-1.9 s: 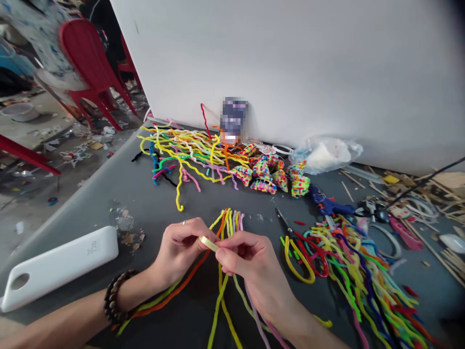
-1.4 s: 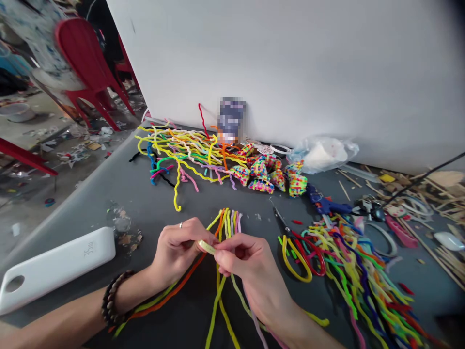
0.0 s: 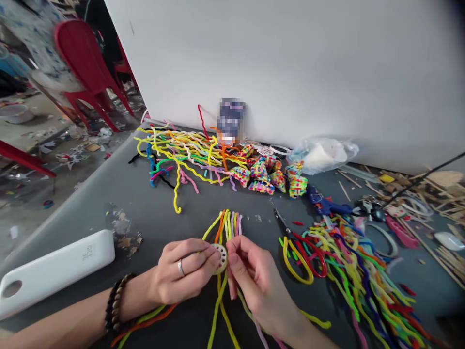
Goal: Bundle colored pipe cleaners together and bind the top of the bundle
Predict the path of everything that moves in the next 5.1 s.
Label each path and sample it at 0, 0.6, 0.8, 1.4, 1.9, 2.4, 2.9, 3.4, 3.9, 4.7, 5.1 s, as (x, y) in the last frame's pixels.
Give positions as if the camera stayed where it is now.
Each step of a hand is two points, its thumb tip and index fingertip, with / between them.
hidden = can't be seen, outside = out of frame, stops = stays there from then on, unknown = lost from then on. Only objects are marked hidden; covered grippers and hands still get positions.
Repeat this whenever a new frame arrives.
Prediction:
small roll of clear tape: (219, 258) (217, 253) (216, 251) (214, 247) hidden hidden hidden hidden hidden hidden hidden
left hand: (213, 259)/(220, 260) (211, 250)/(227, 246) (212, 253)/(228, 248) (214, 254)/(228, 250) (214, 249)/(235, 241) (198, 211)/(223, 208) (202, 222)/(218, 214) (205, 220)/(216, 214) (212, 221)/(219, 216) (216, 221)/(228, 215) (218, 220)/(227, 215)
right hand: (226, 254)/(227, 267) (254, 230)/(258, 243) (252, 227)/(256, 240) (246, 229)/(243, 234) (256, 214)/(262, 212) (260, 207)/(262, 204) (261, 213)/(256, 207) (261, 217)/(252, 209) (262, 219)/(252, 210) (260, 216)/(254, 209) (264, 220)/(241, 213)

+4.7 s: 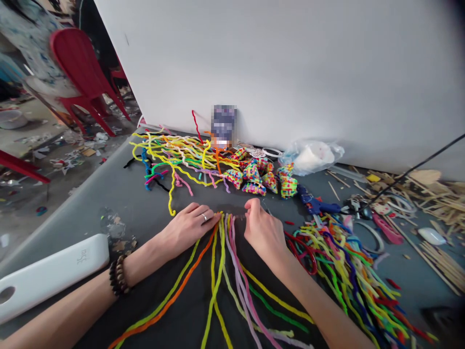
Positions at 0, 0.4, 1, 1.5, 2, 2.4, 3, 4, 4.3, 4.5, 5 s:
scissors with red and yellow handles: (298, 251) (298, 251) (298, 251) (298, 251) (298, 251) (298, 251) (298, 251) (313, 248) (287, 240) (307, 241) (228, 242)
left hand: (210, 222)/(221, 217) (212, 221)/(220, 217) (210, 222)/(222, 216) (203, 223)/(212, 219) (191, 213)/(205, 210) (191, 213)/(209, 204) (190, 215)/(211, 203) (188, 213)/(207, 209) (184, 213)/(206, 208) (185, 213)/(207, 207) (190, 208)/(200, 207)
right hand: (253, 217)/(247, 210) (256, 220)/(234, 214) (263, 224)/(240, 217) (234, 217)/(221, 216) (216, 220)/(214, 219) (217, 218)/(211, 216) (234, 218)/(223, 215) (312, 257)/(317, 260) (284, 245)/(283, 254) (292, 246)/(295, 248) (250, 223)/(222, 257)

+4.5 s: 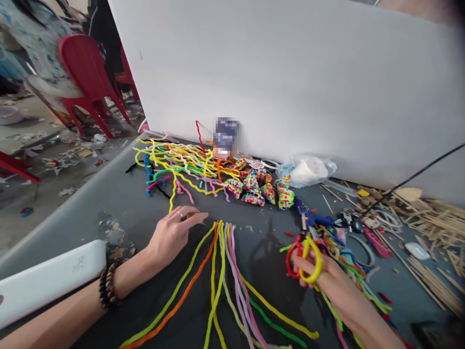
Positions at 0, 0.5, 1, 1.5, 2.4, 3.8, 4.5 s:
small roll of clear tape: (190, 215) (196, 219) (196, 219) (196, 220) (170, 201) (195, 217) (199, 221)
scissors with red and yellow handles: (304, 252) (235, 252) (209, 259) (203, 254) (204, 224) (251, 240) (274, 242)
left hand: (186, 220)/(208, 215) (191, 215)/(201, 215) (187, 216)/(201, 216) (185, 216)/(201, 216) (167, 199)/(168, 195) (190, 215)/(193, 214) (192, 219)/(204, 216)
right hand: (290, 257)/(292, 259) (253, 234)/(224, 267) (220, 241)/(202, 263) (205, 244)/(197, 264) (206, 226)/(216, 236) (246, 229)/(250, 237) (250, 237)/(229, 227)

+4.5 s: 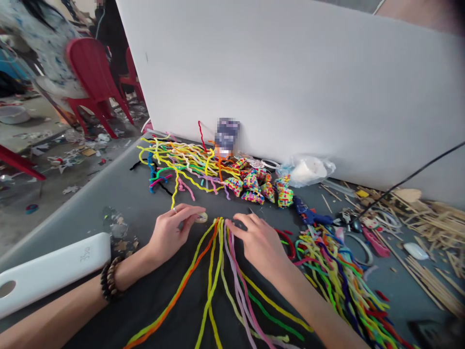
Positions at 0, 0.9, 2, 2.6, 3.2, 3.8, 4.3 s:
small roll of clear tape: (201, 217) (210, 244) (206, 257) (207, 248) (207, 256) (209, 252) (210, 258)
left hand: (195, 215)/(206, 212) (212, 239)/(208, 236) (208, 251)/(197, 259) (213, 246)/(198, 247) (209, 252)/(199, 257) (205, 245)/(210, 240) (200, 249)/(207, 256)
right hand: (250, 234)/(230, 224) (213, 255)/(212, 240) (210, 260)/(215, 265) (211, 258)/(210, 255) (211, 262)/(218, 274) (213, 261)/(210, 256) (213, 262)/(213, 259)

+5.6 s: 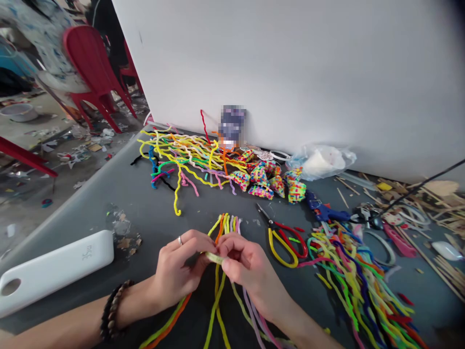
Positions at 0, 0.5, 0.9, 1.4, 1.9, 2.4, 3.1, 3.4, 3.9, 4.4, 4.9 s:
small roll of clear tape: (215, 258) (216, 261) (221, 257) (222, 259) (215, 249) (214, 250) (214, 252) (215, 252) (214, 252) (212, 251) (214, 248)
left hand: (208, 251)/(216, 253) (209, 251)/(223, 255) (212, 255)/(221, 256) (208, 255)/(226, 255) (214, 256)/(219, 256) (211, 262)/(218, 257) (213, 260)/(215, 262) (213, 266)/(216, 263) (212, 265)/(216, 264) (214, 267)/(216, 266) (204, 242)/(216, 247)
right hand: (220, 264)/(224, 264) (219, 265)/(222, 263) (224, 260)/(222, 258) (222, 267)/(225, 261) (222, 258)/(222, 251) (226, 256)/(222, 260) (219, 258)/(218, 255) (220, 259)/(219, 262) (220, 256)/(218, 260) (221, 257)/(218, 260) (226, 256)/(221, 247)

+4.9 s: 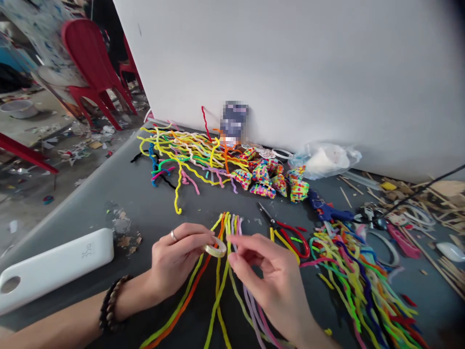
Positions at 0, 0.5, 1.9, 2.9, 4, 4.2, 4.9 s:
small roll of clear tape: (216, 247) (218, 257) (217, 244) (215, 259) (214, 264) (216, 265) hidden
left hand: (206, 241)/(217, 246) (211, 248)/(220, 256) (218, 255)/(223, 251) (216, 255)/(222, 252) (205, 272)/(219, 275) (208, 276)/(222, 276) (209, 216)/(216, 217)
right hand: (228, 256)/(223, 247) (222, 260)/(223, 266) (228, 257)/(221, 252) (232, 253)/(231, 261) (216, 266)/(217, 265) (221, 261)/(219, 268) (258, 214)/(257, 221)

